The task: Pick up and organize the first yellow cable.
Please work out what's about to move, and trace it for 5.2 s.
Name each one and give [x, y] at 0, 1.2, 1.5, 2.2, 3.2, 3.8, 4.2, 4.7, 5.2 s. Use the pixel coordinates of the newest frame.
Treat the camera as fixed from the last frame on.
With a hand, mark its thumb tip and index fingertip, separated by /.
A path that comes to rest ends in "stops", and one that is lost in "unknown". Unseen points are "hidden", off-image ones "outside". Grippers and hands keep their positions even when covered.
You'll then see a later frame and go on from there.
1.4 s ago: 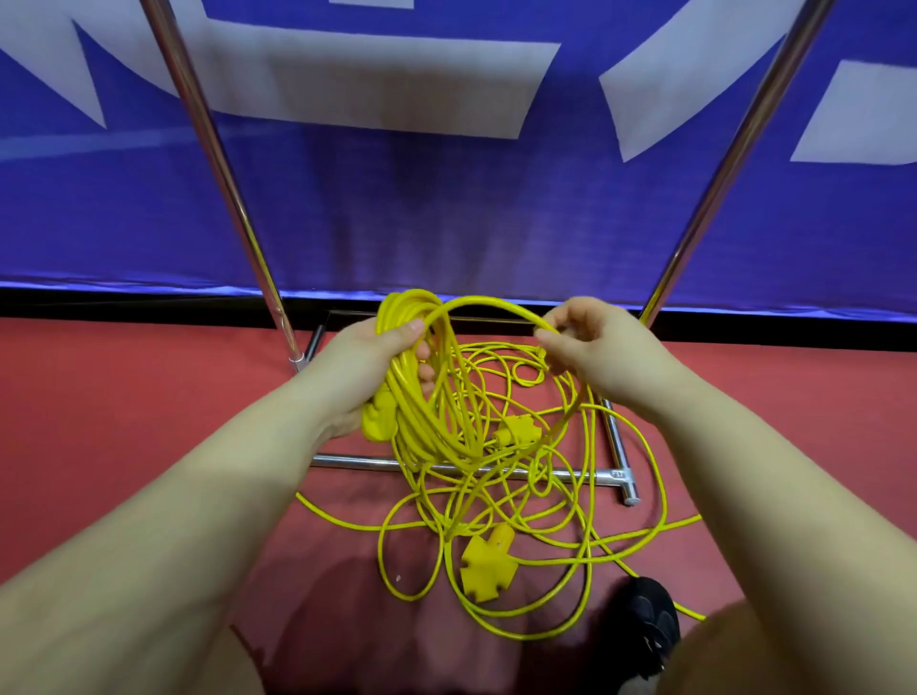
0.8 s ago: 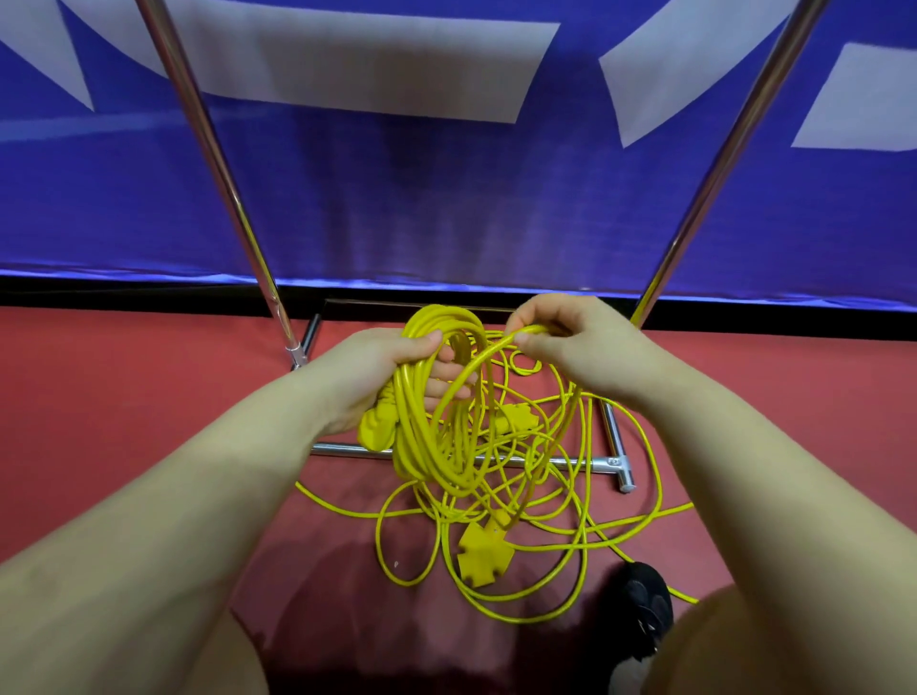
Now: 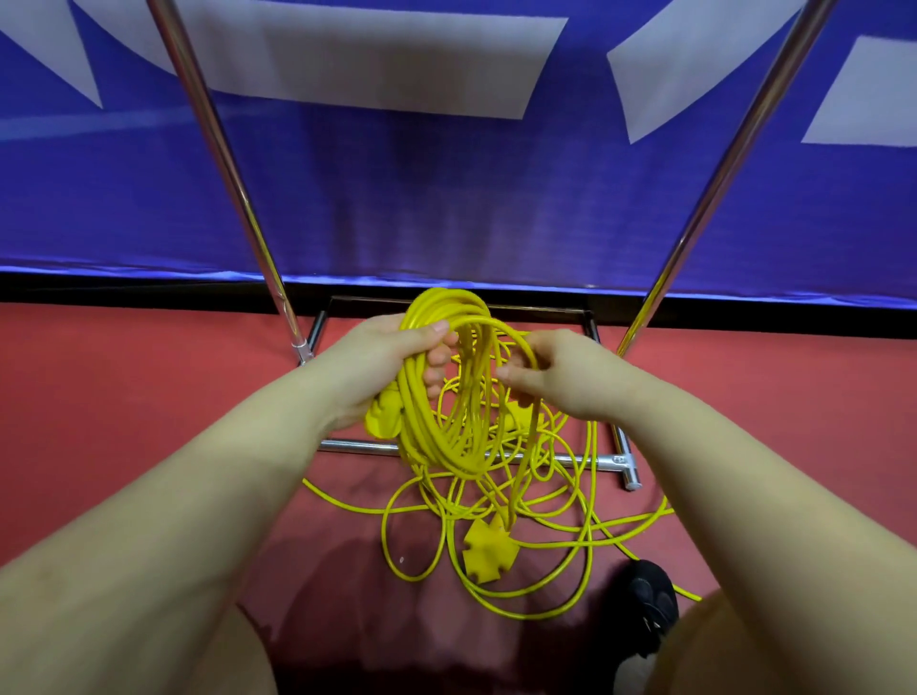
yellow extension cable: [441, 384] [438, 380] [420, 364] [387, 355] [435, 395] [428, 384] [435, 392] [452, 416] [413, 353]
left hand: [452, 326]/[459, 341] [456, 330]/[469, 335] [419, 298]/[438, 309] [405, 303]/[415, 303] [449, 322]/[462, 347] [448, 323]/[448, 352] [459, 344]/[464, 360] [487, 365]/[474, 383] [412, 284]/[413, 301]
right hand: [490, 373]/[511, 381] [523, 260]/[509, 284] [445, 395]/[465, 406] [530, 381]/[539, 389] [512, 317]/[514, 325] [504, 388]/[519, 391] [527, 288]/[537, 296] [502, 311]/[513, 316] [513, 419]/[538, 428]

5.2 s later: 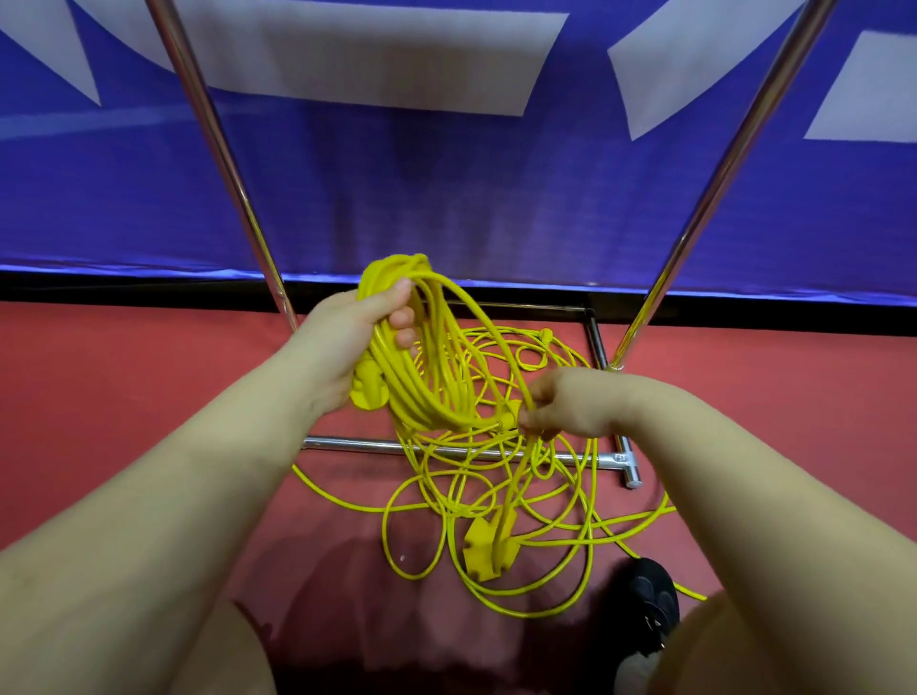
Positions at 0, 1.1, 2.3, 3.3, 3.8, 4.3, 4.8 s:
yellow extension cable: [413, 351] [422, 364] [453, 406] [432, 395] [451, 419] [459, 425] [404, 344]
left hand: [412, 282]/[413, 299] [434, 305]/[447, 312] [479, 356]/[495, 356] [453, 334]/[463, 346] [483, 363]/[490, 372] [488, 366]/[484, 378] [405, 285]/[411, 308]
right hand: [514, 417]/[539, 427] [454, 409]/[469, 407] [482, 350]/[505, 332] [526, 310]/[529, 332] [487, 321]/[511, 314] [480, 326]/[506, 326] [513, 389]/[526, 403]

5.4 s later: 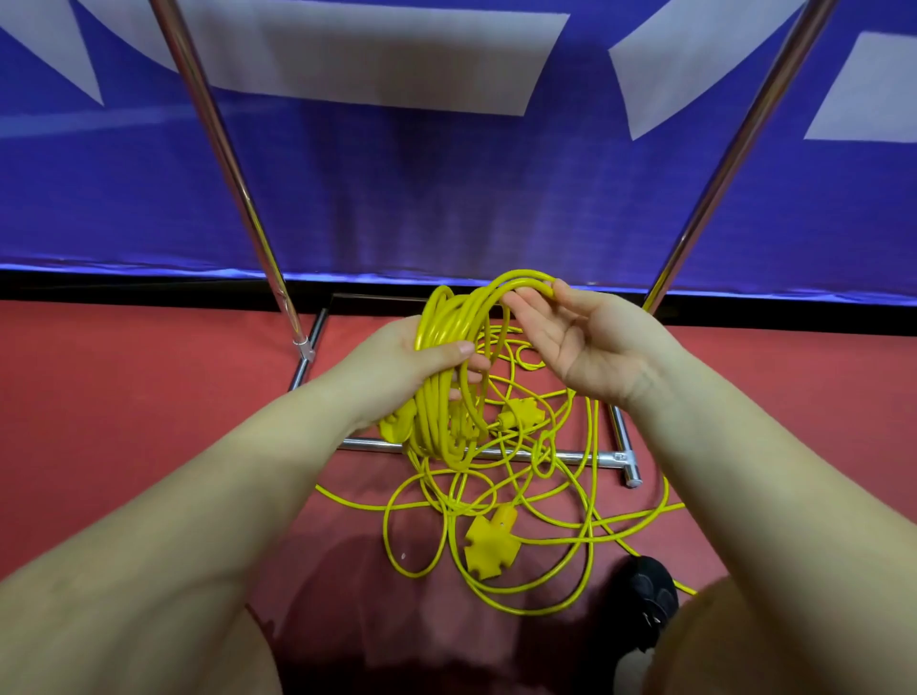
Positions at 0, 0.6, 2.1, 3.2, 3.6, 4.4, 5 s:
yellow extension cable: [447, 378] [411, 352] [441, 372] [403, 337] [431, 365] [422, 348] [384, 338]
left hand: [473, 343]/[484, 334] [416, 290]/[427, 302] [454, 322]/[459, 338] [403, 274]/[415, 295] [455, 323]/[448, 334] [427, 296]/[442, 308] [386, 285]/[401, 291]
right hand: [543, 279]/[524, 280] [467, 400]/[477, 392] [511, 307]/[532, 340] [515, 368]/[530, 371] [539, 267]/[535, 274] [455, 346]/[460, 337] [474, 373]/[478, 363]

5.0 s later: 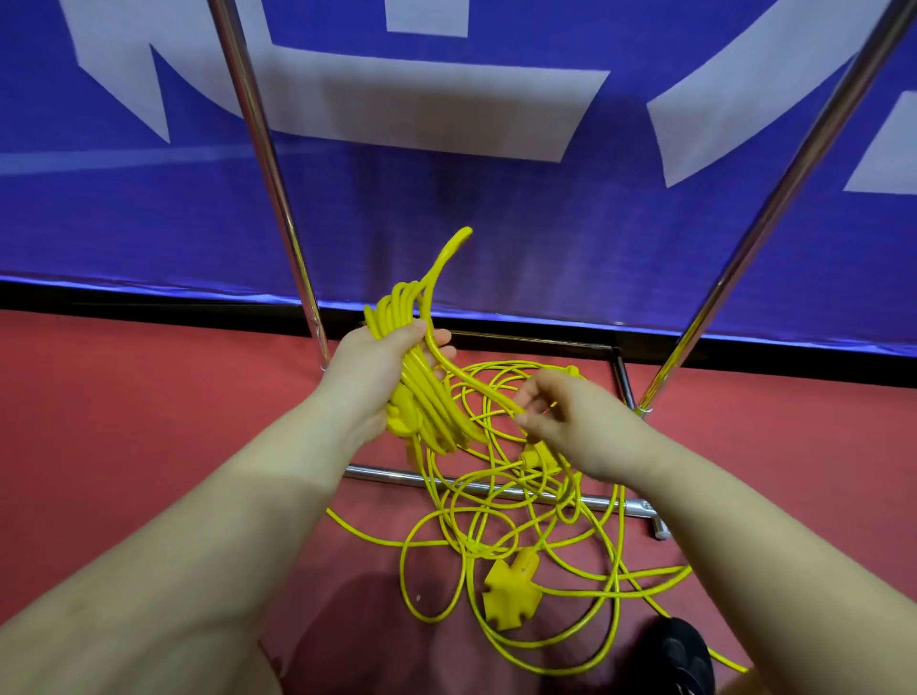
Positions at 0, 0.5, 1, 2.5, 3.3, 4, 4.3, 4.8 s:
yellow extension cable: [421, 375] [417, 380] [449, 402] [465, 433] [458, 420] [471, 459] [463, 402] [458, 411]
left hand: [426, 323]/[440, 329] [436, 334]/[444, 332] [476, 364]/[485, 367] [499, 393]/[507, 402] [483, 369]/[496, 377] [510, 421]/[496, 430] [477, 346]/[472, 366] [485, 366]/[486, 370]
right hand: [509, 415]/[515, 405] [551, 462]/[550, 470] [526, 372]/[552, 379] [484, 412]/[513, 419] [557, 344]/[569, 365] [550, 396]/[589, 435] [559, 473]/[579, 485] [576, 329]/[567, 338]

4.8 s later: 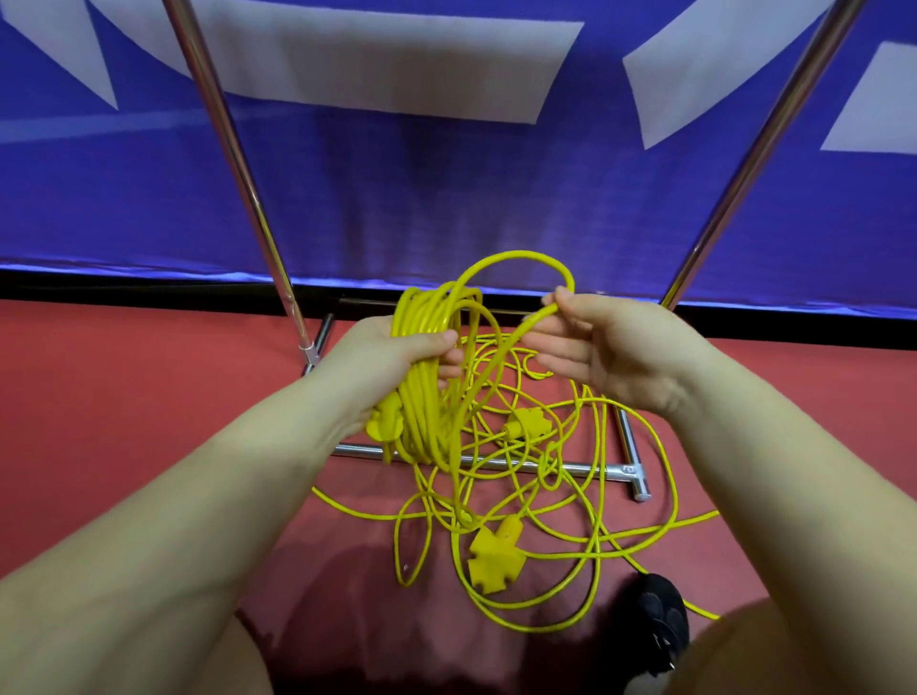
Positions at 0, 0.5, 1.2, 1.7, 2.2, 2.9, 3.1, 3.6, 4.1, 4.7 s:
yellow extension cable: [430, 381] [442, 390] [407, 357] [394, 372] [450, 409] [412, 381] [432, 394] [437, 394] [420, 366] [459, 398]
left hand: [457, 335]/[458, 339] [469, 354]/[472, 348] [423, 309]/[430, 315] [428, 329]/[430, 330] [482, 376]/[493, 370] [448, 346]/[456, 346] [466, 355]/[476, 351] [470, 345]/[474, 354] [440, 320]/[440, 330] [489, 376]/[497, 370]
right hand: [547, 294]/[538, 302] [537, 281]/[522, 300] [468, 404]/[487, 398] [538, 365]/[539, 379] [491, 357]/[512, 376] [553, 292]/[558, 305] [507, 347]/[514, 354] [493, 350]/[505, 380] [514, 350]/[532, 358] [549, 283]/[537, 305]

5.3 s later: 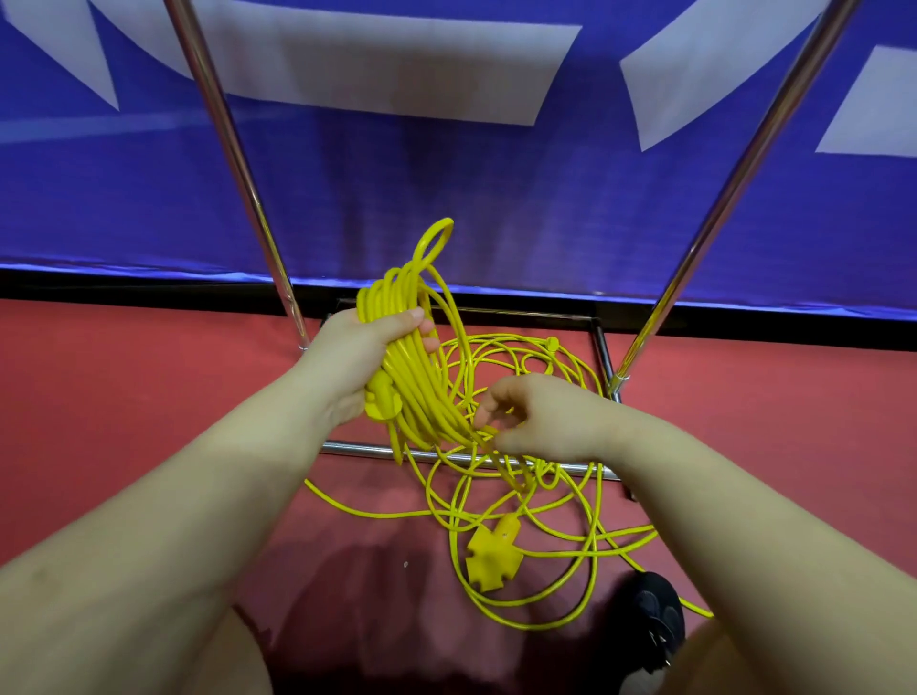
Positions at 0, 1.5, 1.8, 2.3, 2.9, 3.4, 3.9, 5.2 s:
yellow extension cable: [410, 364] [362, 361] [368, 369] [415, 373] [443, 400] [427, 374] [450, 392] [458, 397]
left hand: [424, 311]/[431, 319] [360, 295]/[367, 302] [383, 311]/[387, 319] [442, 336]/[453, 330] [476, 362]/[486, 365] [452, 331]/[461, 331] [481, 358]/[495, 349] [478, 361]/[486, 359]
right hand: [494, 440]/[473, 427] [511, 363]/[517, 348] [538, 367]/[553, 365] [510, 331]/[516, 364] [478, 351]/[530, 376] [512, 337]/[517, 348] [481, 351]/[508, 353] [532, 322]/[533, 341]

